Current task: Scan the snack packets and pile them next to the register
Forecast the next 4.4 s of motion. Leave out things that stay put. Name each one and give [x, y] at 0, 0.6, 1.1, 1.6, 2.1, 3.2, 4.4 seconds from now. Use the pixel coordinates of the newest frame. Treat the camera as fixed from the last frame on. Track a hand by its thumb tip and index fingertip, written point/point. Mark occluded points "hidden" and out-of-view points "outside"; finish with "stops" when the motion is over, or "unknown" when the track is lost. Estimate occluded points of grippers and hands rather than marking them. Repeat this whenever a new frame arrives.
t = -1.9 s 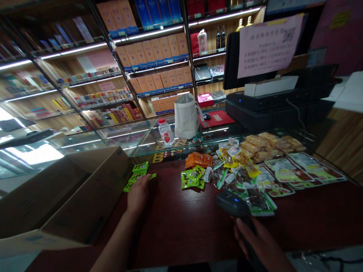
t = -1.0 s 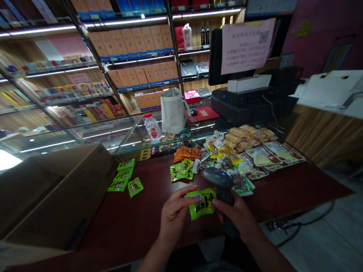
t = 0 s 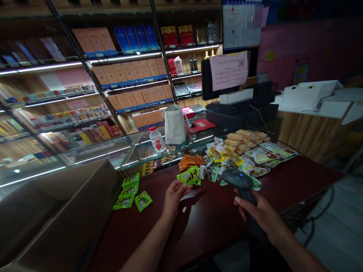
handheld barcode scanner: [241, 187] [232, 183] [212, 186] [209, 188] [213, 186] [239, 186] [245, 182]
green snack packet: [188, 178] [185, 178] [188, 176] [192, 176] [194, 173] [213, 181] [213, 181]
green snack packet: [143, 200] [143, 200] [143, 200] [143, 200] [143, 200] [149, 198] [230, 205]
left hand: [188, 183]/[183, 182] [187, 186]/[184, 184] [188, 185]/[185, 183] [190, 186]/[189, 183] [191, 185]/[187, 183] [161, 198]/[155, 190] [216, 207]/[210, 204]
right hand: [234, 195]/[234, 191] [226, 191]/[227, 190] [212, 191]/[214, 201] [210, 193]/[210, 202] [214, 190]/[212, 197] [241, 189]/[233, 193] [237, 195]/[235, 189]

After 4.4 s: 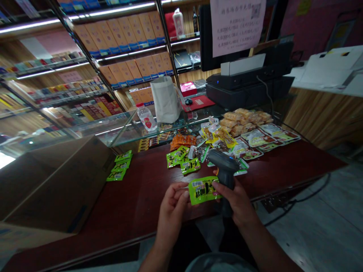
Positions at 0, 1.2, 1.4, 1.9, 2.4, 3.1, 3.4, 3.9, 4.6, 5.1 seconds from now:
handheld barcode scanner: [225, 168] [218, 177] [209, 185] [208, 185] [236, 169] [229, 170] [221, 174] [216, 177] [219, 178] [221, 179]
green snack packet: [204, 190] [186, 171] [184, 170] [185, 170] [185, 174] [186, 160] stops
green snack packet: [116, 175] [116, 175] [116, 175] [116, 175] [116, 175] [116, 175] [116, 175] [120, 175] [193, 191] [200, 200]
left hand: [188, 191]/[186, 186] [184, 184]/[182, 181] [182, 182]/[180, 180] [182, 183]/[181, 181] [181, 181]/[178, 182] [178, 166]/[178, 169] [145, 166]/[146, 167] [128, 176]/[124, 179] [184, 199]/[190, 202] [190, 208]/[194, 214]
right hand: [212, 181]/[216, 174] [216, 189]/[214, 194] [211, 194]/[209, 205] [210, 195]/[209, 206] [237, 172]/[228, 176] [230, 174]/[222, 178] [222, 175]/[218, 184] [216, 178]/[211, 186] [215, 186]/[212, 186] [210, 191]/[213, 187]

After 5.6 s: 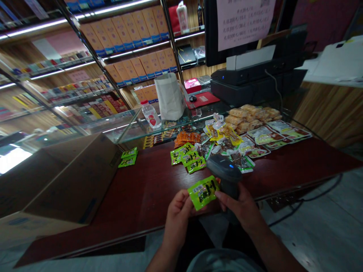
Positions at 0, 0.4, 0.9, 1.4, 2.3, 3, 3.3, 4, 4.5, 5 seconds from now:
handheld barcode scanner: [227, 175] [227, 173] [228, 173] [232, 171] [210, 187] [228, 175] [235, 172] [223, 167] [210, 163] [203, 165]
green snack packet: [204, 193] [204, 190] [206, 194] [199, 183] [190, 172] [187, 162] [182, 151] [190, 153] stops
green snack packet: [129, 153] [129, 153] [129, 153] [129, 153] [129, 153] [129, 153] [129, 153] [125, 152] [128, 151] [141, 153]
left hand: [196, 195]/[196, 196] [200, 198]/[198, 198] [196, 194]/[197, 195] [190, 189]/[187, 193] [185, 184]/[183, 183] [183, 172]/[180, 171] [181, 157]/[179, 154] [135, 154]/[135, 154] [134, 154]/[130, 157] [141, 164]/[142, 158]
right hand: [215, 190]/[218, 183] [214, 188]/[219, 184] [217, 188]/[221, 180] [222, 184]/[224, 177] [209, 198]/[211, 206] [227, 180]/[225, 190] [233, 175]/[227, 180] [221, 172]/[218, 182] [207, 169]/[207, 182] [198, 170]/[200, 175]

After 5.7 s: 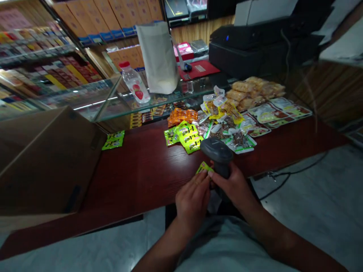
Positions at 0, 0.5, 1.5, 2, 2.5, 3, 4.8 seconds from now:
handheld barcode scanner: [219, 155] [230, 158] [224, 170] [221, 173] [220, 175] [232, 166] [225, 146]
green snack packet: [204, 169] [212, 184] [185, 167] [186, 164] [186, 163] [185, 127] [189, 124]
left hand: [209, 188]/[211, 179] [199, 181]/[198, 180] [181, 171]/[176, 171] [182, 170]/[178, 171] [181, 171]/[177, 170] [180, 134]/[176, 134] [130, 148]/[125, 148]
right hand: [208, 171]/[212, 164] [220, 178]/[221, 169] [219, 185]/[219, 179] [218, 190]/[224, 190] [217, 191]/[220, 190] [230, 180]/[232, 183] [220, 156]/[225, 164]

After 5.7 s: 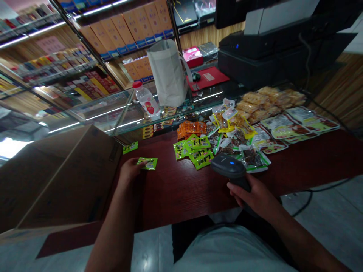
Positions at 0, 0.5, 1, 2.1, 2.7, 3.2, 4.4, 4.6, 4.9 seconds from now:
handheld barcode scanner: [231, 171] [225, 175] [219, 181] [231, 176] [231, 178] [228, 175] [215, 185] [211, 188] [209, 189]
green snack packet: [147, 163] [179, 168] [184, 166] [189, 137] stops
green snack packet: [130, 147] [130, 147] [130, 147] [130, 147] [132, 145] [158, 169] [179, 173] stops
left hand: [150, 162]/[145, 161] [173, 171]/[170, 171] [179, 172]/[177, 170] [183, 139]/[181, 138] [139, 147]/[133, 143] [159, 168]/[153, 162] [171, 176]/[170, 176] stops
right hand: [227, 184]/[232, 186] [223, 188]/[227, 190] [219, 194]/[217, 188] [229, 189]/[228, 184] [229, 191]/[229, 187] [226, 187]/[227, 186] [215, 199]/[216, 195] [212, 202]/[211, 196] [210, 203]/[209, 195]

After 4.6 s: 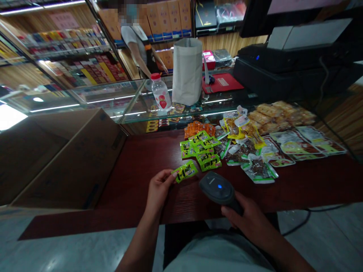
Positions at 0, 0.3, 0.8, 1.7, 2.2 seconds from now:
handheld barcode scanner: [220, 191] [217, 192] [218, 191] [243, 182] [257, 140]
green snack packet: [185, 172] [186, 172] [187, 172] [182, 145] [182, 145]
left hand: [178, 174]/[176, 174] [179, 174]/[177, 174] [179, 174]/[177, 174] [170, 147]/[167, 143] [143, 157]/[142, 153]
right hand: [220, 206]/[217, 200] [219, 206]/[216, 198] [219, 205]/[216, 199] [246, 197]/[244, 187] [258, 159]/[261, 137]

